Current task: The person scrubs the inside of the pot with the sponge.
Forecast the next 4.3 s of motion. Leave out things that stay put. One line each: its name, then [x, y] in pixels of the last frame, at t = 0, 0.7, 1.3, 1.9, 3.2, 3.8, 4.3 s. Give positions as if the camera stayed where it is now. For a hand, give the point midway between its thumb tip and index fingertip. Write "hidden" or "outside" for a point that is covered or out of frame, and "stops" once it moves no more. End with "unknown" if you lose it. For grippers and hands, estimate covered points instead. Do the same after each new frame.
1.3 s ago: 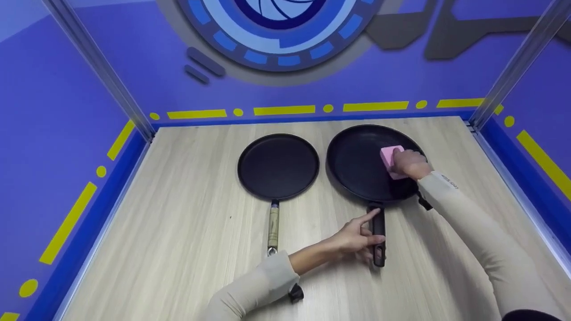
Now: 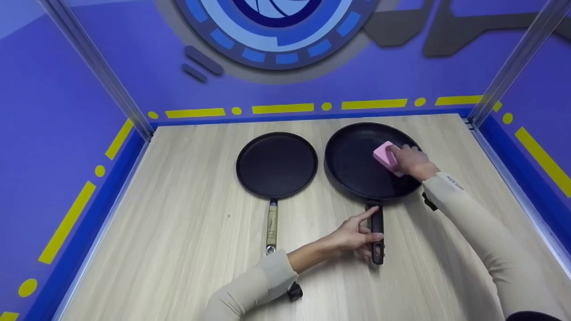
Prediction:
pink sponge: [389, 158] [355, 178] [389, 163] [404, 168] [352, 148] [388, 148] [384, 176]
right hand: [392, 165] [363, 184] [392, 168] [405, 174] [356, 156] [392, 156] [388, 182]

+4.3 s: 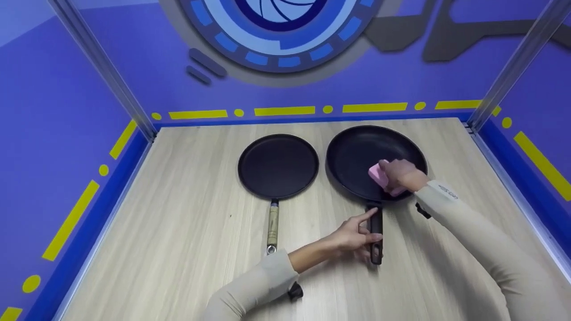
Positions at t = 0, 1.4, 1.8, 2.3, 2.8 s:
pink sponge: [385, 178] [351, 165] [369, 157] [416, 151] hidden
right hand: [388, 184] [355, 170] [372, 161] [419, 154] unknown

